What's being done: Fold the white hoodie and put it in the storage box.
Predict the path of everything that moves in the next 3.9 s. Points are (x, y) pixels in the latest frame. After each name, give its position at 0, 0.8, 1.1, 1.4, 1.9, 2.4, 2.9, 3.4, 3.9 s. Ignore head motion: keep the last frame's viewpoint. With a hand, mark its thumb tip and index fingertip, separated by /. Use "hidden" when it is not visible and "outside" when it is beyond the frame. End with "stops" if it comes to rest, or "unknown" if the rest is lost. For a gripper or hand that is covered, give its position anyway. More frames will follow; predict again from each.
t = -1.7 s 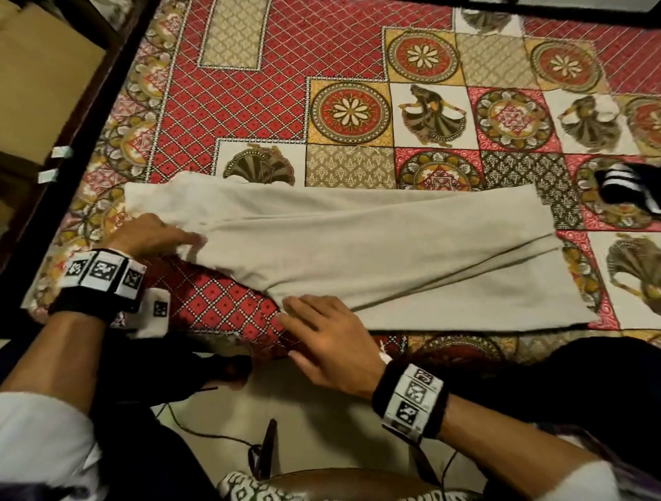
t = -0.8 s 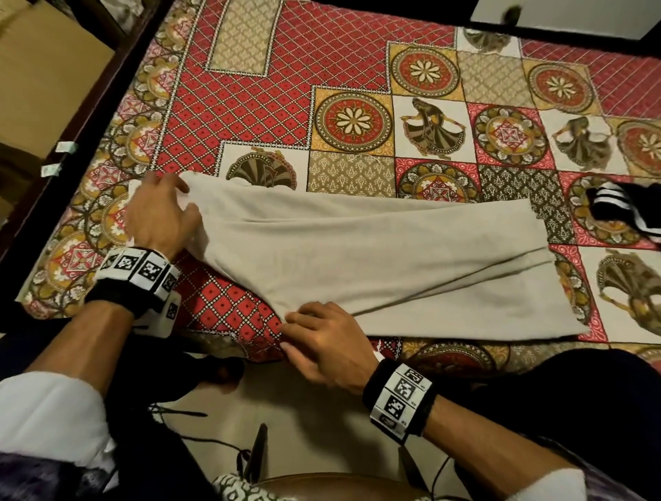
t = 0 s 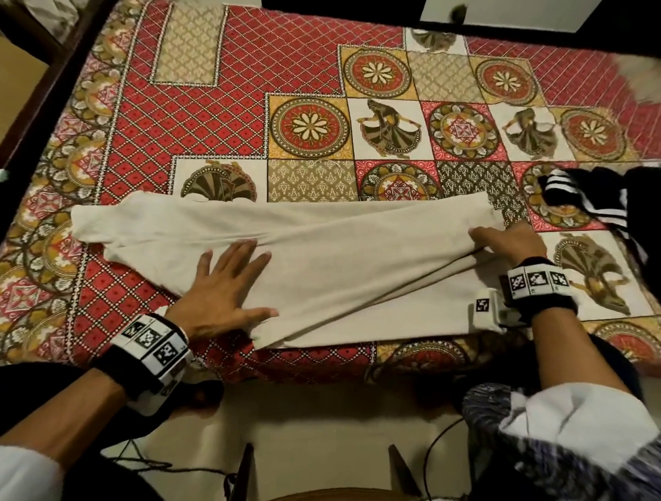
white hoodie: (310, 263) (300, 268) (218, 276) (175, 265) (198, 259) (190, 260) (192, 259) (212, 263) (208, 263)
left hand: (274, 309)/(268, 251) (292, 291)/(294, 260) (270, 206)/(293, 218) (119, 180)/(139, 204) (117, 209)/(115, 205) (103, 236)/(84, 242) (101, 220)/(81, 193) (186, 248)/(150, 190) (144, 234)/(104, 239)
right hand: (472, 234)/(497, 245) (457, 218)/(478, 220) (283, 216)/(298, 205) (89, 219)/(105, 226) (156, 332)/(170, 276) (155, 321)/(170, 269) (243, 308)/(263, 269) (264, 253)/(297, 217) (291, 271)/(291, 262)

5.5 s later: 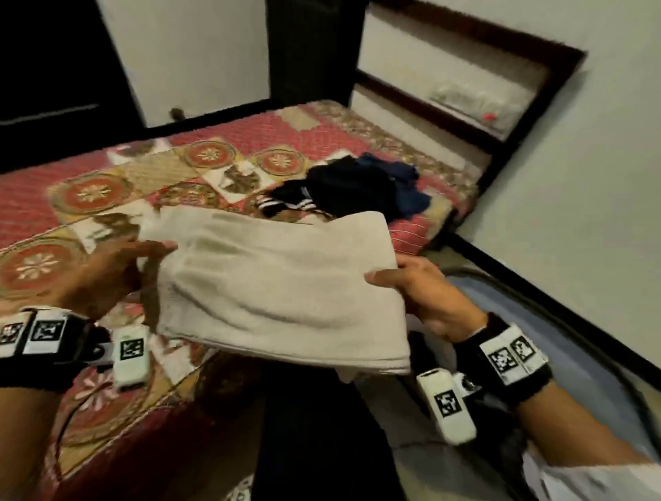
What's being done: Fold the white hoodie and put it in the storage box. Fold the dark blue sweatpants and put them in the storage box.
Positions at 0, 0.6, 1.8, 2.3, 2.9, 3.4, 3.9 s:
white hoodie: (281, 287) (551, 381) (455, 405) (479, 394) hidden hidden hidden
dark blue sweatpants with white stripes: (336, 189) (336, 189) (336, 189) (336, 189) (337, 205) (345, 207) (344, 191)
left hand: (179, 246)/(188, 241) (474, 300)/(458, 290) (419, 333)/(405, 332) (469, 320)/(464, 321) (371, 208)/(346, 208) (356, 215)/(348, 215) (339, 123)/(334, 131)
right hand: (368, 281)/(360, 266) (624, 417)/(614, 403) (496, 451)/(498, 461) (510, 350)/(503, 350) (386, 197)/(398, 194) (371, 186)/(371, 191) (323, 144)/(318, 146)

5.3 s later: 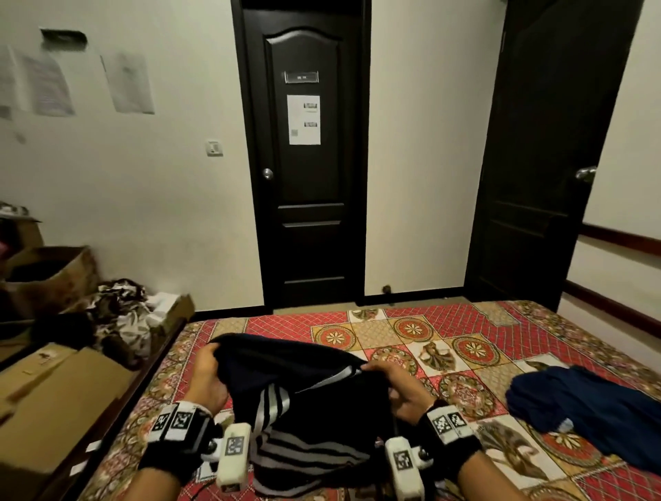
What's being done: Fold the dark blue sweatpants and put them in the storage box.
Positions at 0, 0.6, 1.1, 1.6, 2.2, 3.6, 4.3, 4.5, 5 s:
dark blue sweatpants with white stripes: (305, 408) (346, 417) (356, 414) (333, 413) (345, 455) (380, 422) (389, 439) (381, 417) (401, 404)
left hand: (223, 345)/(236, 342) (368, 382)/(353, 351) (340, 344)/(350, 353) (294, 352)/(305, 335) (338, 406)/(349, 379) (298, 456)/(301, 442) (328, 443)/(335, 386) (320, 380)/(310, 352) (361, 397)/(356, 358)
right hand: (357, 367)/(361, 374) (335, 342)/(336, 332) (387, 371)/(388, 345) (382, 349)/(385, 313) (345, 410)/(336, 355) (430, 344)/(427, 340) (450, 368)/(451, 370) (460, 345)/(464, 350) (481, 305)/(477, 300)

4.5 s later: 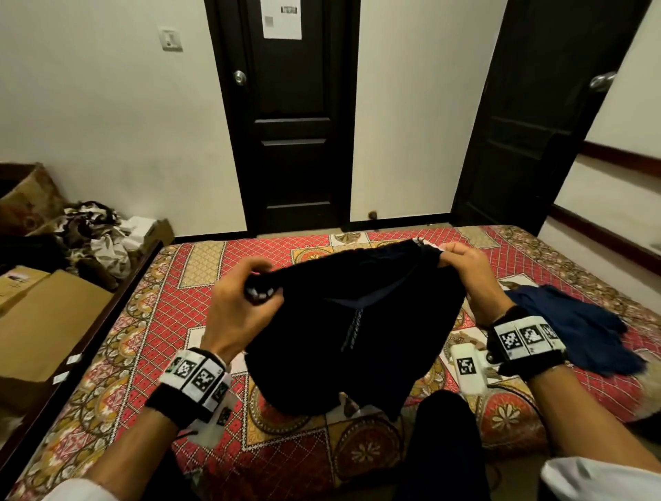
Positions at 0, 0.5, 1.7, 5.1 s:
dark blue sweatpants with white stripes: (351, 331) (376, 316) (377, 243) (277, 337)
left hand: (284, 295)/(271, 266) (327, 311)/(324, 273) (311, 217)/(313, 217) (181, 373)/(183, 379)
right hand: (436, 261)/(438, 265) (463, 217)/(460, 213) (351, 123)/(350, 127) (468, 342)/(475, 350)

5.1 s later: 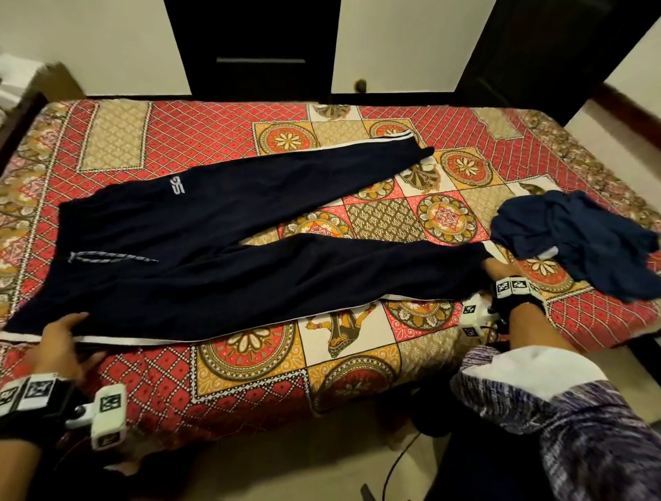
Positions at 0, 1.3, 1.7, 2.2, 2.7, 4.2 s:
dark blue sweatpants with white stripes: (232, 253) (240, 255) (256, 256) (249, 234) (253, 232) (228, 245)
left hand: (86, 305)/(94, 312) (214, 266)/(222, 256) (230, 252)/(251, 244) (204, 223)/(193, 206) (275, 330)/(273, 308) (68, 355)/(72, 323)
right hand: (486, 262)/(489, 271) (482, 273)/(489, 280) (487, 258)/(500, 267) (492, 247)/(501, 268) (493, 262)/(499, 271) (305, 333)/(298, 306)

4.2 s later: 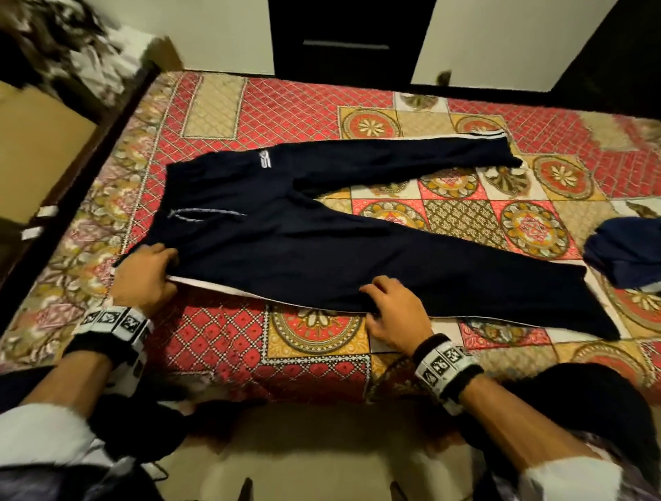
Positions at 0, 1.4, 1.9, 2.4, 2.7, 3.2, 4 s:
dark blue sweatpants with white stripes: (310, 222) (317, 227) (314, 226) (323, 228) (321, 227) (324, 230) (338, 244)
left hand: (163, 298)/(169, 270) (160, 281)/(141, 293) unknown
right hand: (371, 320)/(367, 292) (553, 297)/(565, 301) (586, 315)/(595, 325) (583, 299)/(611, 295) (507, 283)/(518, 274) (395, 262)/(392, 253) (426, 194)/(407, 209)

